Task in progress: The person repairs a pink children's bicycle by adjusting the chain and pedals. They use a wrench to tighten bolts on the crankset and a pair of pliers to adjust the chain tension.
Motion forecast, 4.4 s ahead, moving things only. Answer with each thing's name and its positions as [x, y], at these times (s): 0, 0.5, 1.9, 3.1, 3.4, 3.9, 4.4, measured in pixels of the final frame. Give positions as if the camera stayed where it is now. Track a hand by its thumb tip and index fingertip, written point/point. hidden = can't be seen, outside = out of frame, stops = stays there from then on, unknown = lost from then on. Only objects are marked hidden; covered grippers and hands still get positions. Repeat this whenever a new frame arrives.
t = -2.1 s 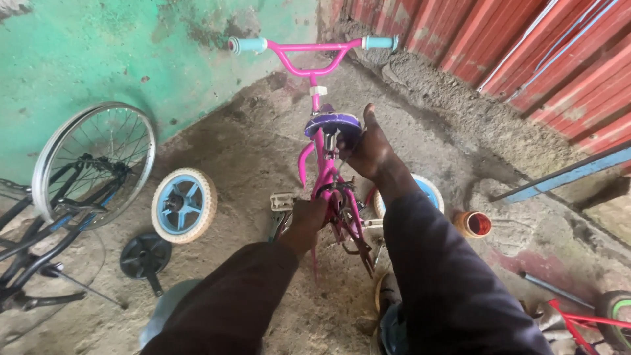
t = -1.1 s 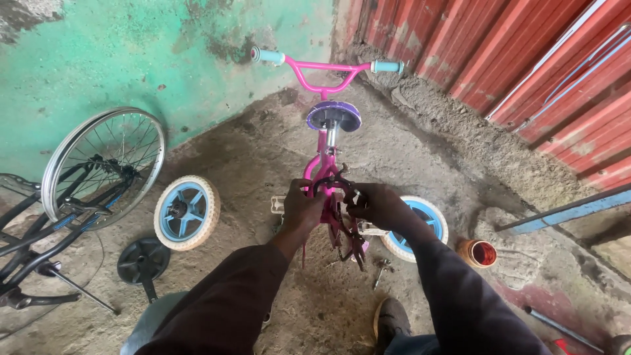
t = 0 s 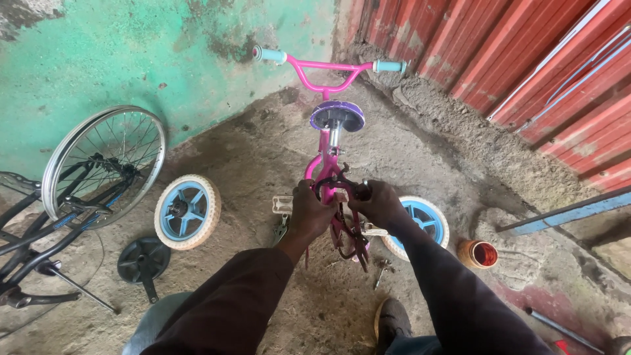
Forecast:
left hand: [339, 196]/[313, 184] [359, 215]/[315, 183] [366, 201]/[320, 179] [342, 185]/[316, 180] [353, 181]/[317, 171] [352, 198]/[314, 179] [340, 192]/[311, 186]
right hand: [344, 208]/[357, 200] [355, 202]/[357, 200] [365, 181]/[361, 193] [357, 199]/[365, 199] [351, 213]/[365, 200] [349, 208]/[361, 195] [342, 205]/[359, 196]

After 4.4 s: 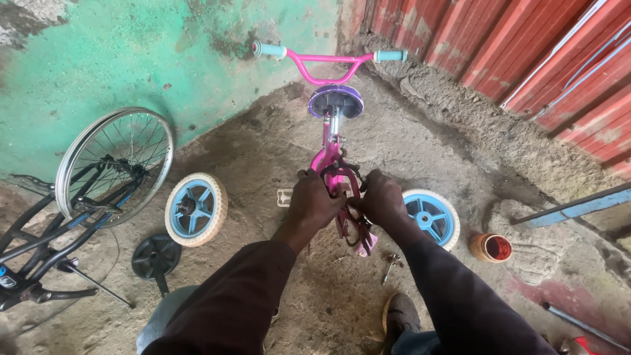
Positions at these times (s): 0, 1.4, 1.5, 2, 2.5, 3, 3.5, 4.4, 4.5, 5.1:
silver wrench: hidden hidden hidden hidden hidden [359, 161] [349, 158] [348, 149] [349, 154] [342, 161]
left hand: [345, 190]/[316, 184] [325, 192]/[310, 195] [325, 192]/[311, 193] [326, 187]/[317, 181] [326, 179]/[318, 172] [318, 174]/[315, 170] [321, 174]/[318, 169] [320, 172]/[317, 168] stops
right hand: [348, 202]/[366, 193] [354, 203]/[360, 201] [353, 203]/[360, 202] [347, 194]/[362, 193] [347, 195]/[364, 190] [363, 152]/[364, 159] [365, 141]/[353, 149] [368, 128]/[355, 137] [368, 132]/[354, 144] [352, 159]/[342, 160]

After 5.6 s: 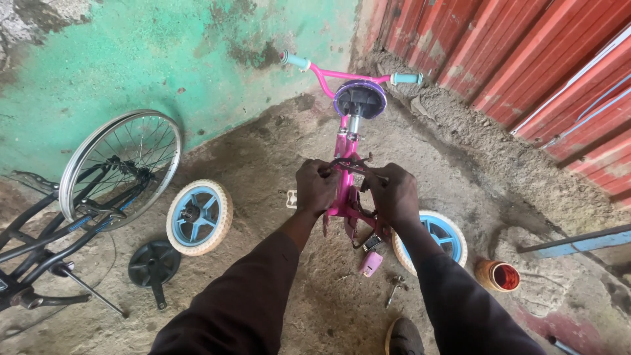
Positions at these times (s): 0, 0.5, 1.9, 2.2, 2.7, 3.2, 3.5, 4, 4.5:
silver wrench: [360, 172] [350, 171] [347, 164] [351, 163] [356, 156] [356, 157] [355, 157] [357, 161] [355, 156]
left hand: [335, 174]/[332, 172] [336, 174]/[333, 171] [340, 176]/[336, 175] [341, 176]/[336, 174] [333, 160]/[338, 179] [336, 158]/[338, 183] [358, 174]/[345, 191] [346, 178]/[344, 191] [334, 184]/[335, 192]
right hand: [367, 174]/[366, 172] [358, 186]/[358, 188] [370, 167]/[368, 166] [383, 162]/[380, 158] [377, 148]/[373, 149] [370, 141]/[370, 146] [369, 141]/[372, 148] [364, 161]/[355, 151] [362, 154]/[360, 147]

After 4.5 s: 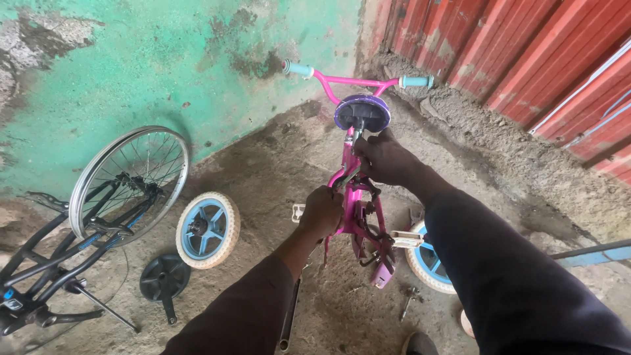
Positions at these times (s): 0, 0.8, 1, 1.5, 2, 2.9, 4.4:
silver wrench: [357, 166] [348, 174] [350, 178] [348, 177] [348, 178] hidden hidden
left hand: [338, 195]/[339, 202] [332, 195]/[336, 202] [341, 199]/[336, 200] [338, 197]/[333, 191] [335, 195]/[327, 187] [327, 189]/[323, 192] [348, 196]/[332, 186]
right hand: [365, 163]/[362, 156] [353, 164]/[359, 162] [353, 165]/[360, 163] [353, 167]/[360, 166] [353, 167]/[361, 167] [353, 168]/[367, 170] [399, 227]/[388, 230]

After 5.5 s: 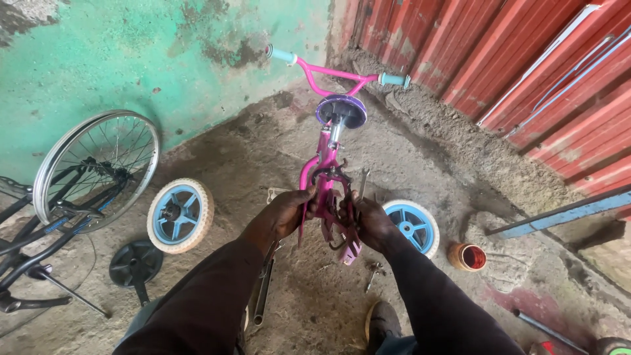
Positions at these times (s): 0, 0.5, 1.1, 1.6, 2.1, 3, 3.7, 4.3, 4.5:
silver wrench: [362, 190] [364, 187] [362, 190] [365, 189] [366, 187] hidden [348, 189] stops
left hand: [315, 186]/[315, 196] [312, 178]/[316, 193] [322, 186]/[316, 199] [317, 181]/[316, 197] [310, 174]/[315, 192] [310, 187]/[302, 207] [299, 181]/[303, 199] [299, 187]/[302, 200] [301, 186]/[302, 201]
right hand: [357, 192]/[347, 204] [351, 188]/[347, 204] [357, 191]/[350, 205] [353, 188]/[351, 205] [355, 187]/[351, 201] [367, 182]/[362, 202] [327, 203]/[339, 210] [329, 206]/[337, 214] [328, 207]/[337, 216]

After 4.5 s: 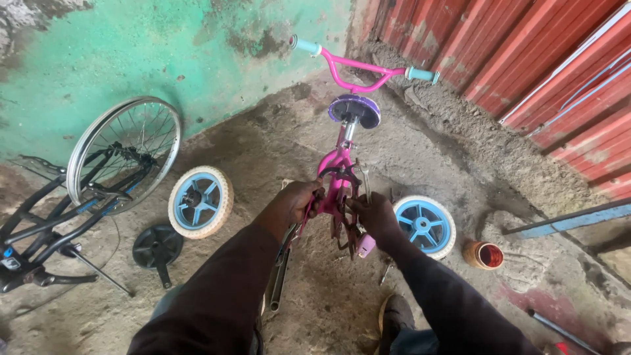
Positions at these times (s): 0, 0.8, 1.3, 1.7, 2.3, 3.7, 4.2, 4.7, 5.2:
pink children's bicycle frame: [340, 160] [347, 153] [348, 153] [341, 158] [333, 155] [335, 156] [337, 156] [330, 153] [311, 146]
silver wrench: [367, 187] hidden hidden hidden [342, 207] [346, 189] [350, 178] [368, 182] [338, 182]
left hand: [319, 180]/[320, 194] [336, 176]/[324, 184] [351, 184]/[346, 186] [336, 184]/[331, 192] [333, 175]/[331, 182] [337, 176]/[337, 190] [336, 177]/[339, 190] [330, 177]/[320, 179] [303, 157]/[297, 156]
right hand: [347, 200]/[356, 210] [366, 194]/[362, 211] [349, 208]/[345, 220] [347, 217]/[338, 223] [356, 209]/[342, 211] [349, 191]/[345, 201] [354, 177]/[358, 177] [372, 186]/[366, 187] [335, 186]/[333, 178]

